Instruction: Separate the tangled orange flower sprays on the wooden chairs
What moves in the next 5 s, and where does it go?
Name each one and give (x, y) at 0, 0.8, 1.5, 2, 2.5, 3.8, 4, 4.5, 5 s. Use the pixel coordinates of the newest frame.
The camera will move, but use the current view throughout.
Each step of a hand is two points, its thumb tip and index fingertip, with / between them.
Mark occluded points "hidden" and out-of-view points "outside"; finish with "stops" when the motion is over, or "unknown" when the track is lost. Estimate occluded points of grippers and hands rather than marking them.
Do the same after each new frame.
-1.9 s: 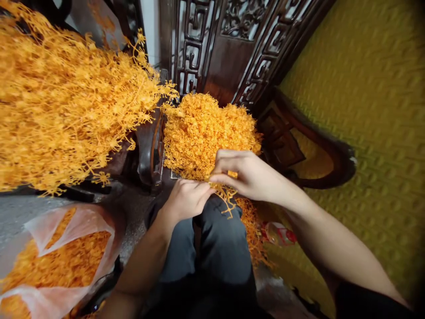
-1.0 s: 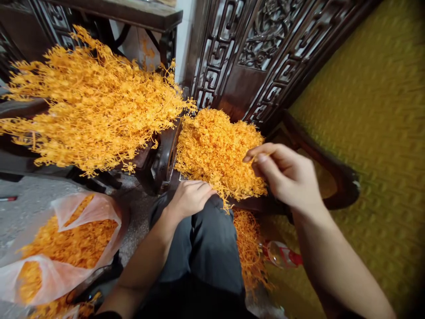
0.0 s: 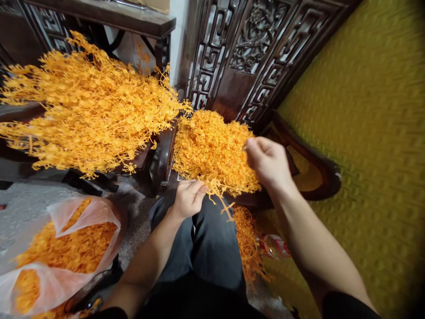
small orange flower sprig: (217, 191) (212, 179) (204, 179) (208, 187) (202, 180) hidden hidden hidden hidden
left hand: (207, 187)/(205, 195) (205, 177)/(204, 188) (202, 177)/(202, 191) (202, 186)/(200, 202) (198, 174)/(204, 184) (242, 235)/(251, 230) (244, 231)/(253, 227) (247, 231)/(255, 227) (245, 237)/(249, 239)
right hand: (241, 147)/(241, 158) (231, 163)/(224, 161) (218, 169)/(217, 165) (213, 193)/(216, 195) unknown

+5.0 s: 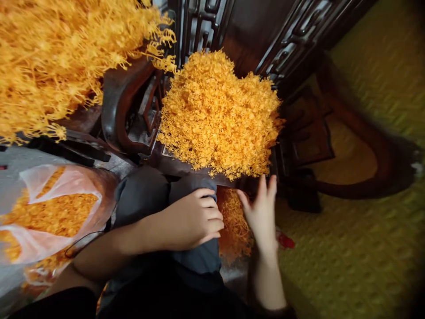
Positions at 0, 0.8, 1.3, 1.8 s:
left hand: (221, 237)/(225, 240) (213, 239)/(213, 228) (218, 221)/(222, 221) (205, 238)/(217, 236)
right hand: (240, 191)/(261, 175) (240, 106)/(238, 81) (236, 84)/(238, 66) unknown

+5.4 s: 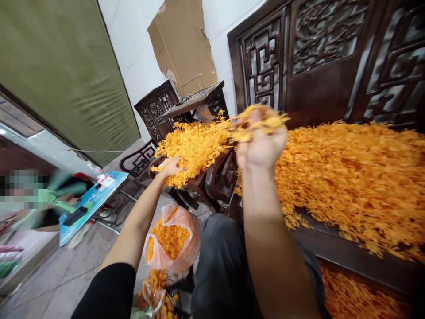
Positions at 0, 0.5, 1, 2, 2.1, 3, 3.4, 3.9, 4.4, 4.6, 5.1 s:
long branching orange flower spray: (259, 123) (311, 119) (387, 113) (288, 192) (298, 193) (299, 196) (292, 194) (287, 198) (286, 210) (286, 208) (300, 193)

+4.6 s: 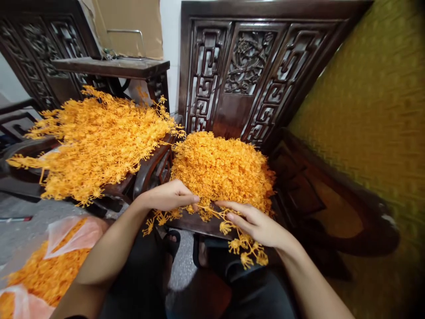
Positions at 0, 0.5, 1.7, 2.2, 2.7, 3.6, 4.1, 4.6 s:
long branching orange flower spray: (212, 215) (223, 200) (199, 218) (206, 212) (228, 226) (233, 253) (210, 220) (232, 231)
left hand: (200, 200)/(196, 212) (203, 191)/(197, 208) (212, 201)/(204, 220) (208, 187)/(204, 206) (225, 197)/(218, 207) (214, 176)/(212, 183) (190, 157)/(190, 166) (216, 212)/(233, 198)
right hand: (226, 215)/(214, 205) (255, 182)/(255, 187) (241, 169)/(248, 164) (216, 218)/(204, 184) (224, 188)/(217, 181) (205, 216)/(202, 214) (198, 226)/(196, 214) (213, 213)/(215, 212)

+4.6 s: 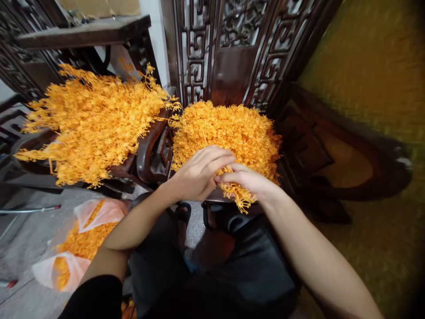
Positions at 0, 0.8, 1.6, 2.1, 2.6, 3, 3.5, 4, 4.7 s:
long branching orange flower spray: (234, 191) (232, 195) (207, 171) (213, 162) (227, 184) (221, 179) (221, 173) (215, 172) (205, 166)
left hand: (217, 175)/(233, 159) (212, 190)/(222, 174) (206, 156)/(204, 172) (204, 163)/(199, 173) (214, 182)/(203, 188) (208, 180)/(196, 189) (206, 173)/(192, 183) (200, 170)/(188, 181) (203, 156)/(196, 167)
right hand: (215, 178)/(217, 177) (219, 195)/(221, 191) (209, 169)/(231, 122) (275, 123)/(276, 132) (208, 157)/(202, 149) (232, 143)/(229, 141) (230, 135)/(227, 139) (235, 135)/(233, 139) (231, 122)/(239, 133)

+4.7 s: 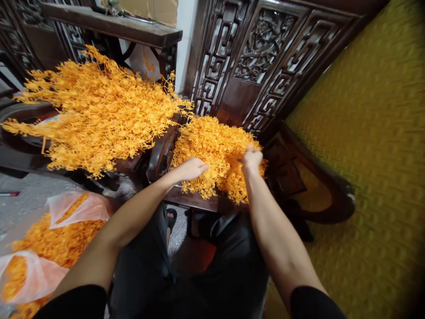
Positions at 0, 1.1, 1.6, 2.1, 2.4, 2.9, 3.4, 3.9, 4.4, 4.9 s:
long branching orange flower spray: (210, 175) (215, 177) (212, 177) (214, 170) (220, 170) (213, 166) (216, 170) (222, 171) (224, 178) (221, 172)
left hand: (210, 166)/(201, 175) (214, 171)/(202, 178) (213, 170)/(203, 179) (213, 157)/(213, 169) (222, 163)/(219, 175) (215, 159)/(211, 173) (219, 164)/(212, 176) (221, 169)/(211, 180) (223, 177)/(209, 185) (218, 163)/(201, 173)
right hand: (238, 142)/(242, 152) (252, 138)/(247, 141) (260, 144)/(261, 141) (214, 150)/(221, 145) (220, 145)/(227, 157) (233, 127)/(239, 134) (230, 133)/(227, 139) (237, 145)/(240, 157) (238, 148)/(237, 157) (238, 145)/(232, 151)

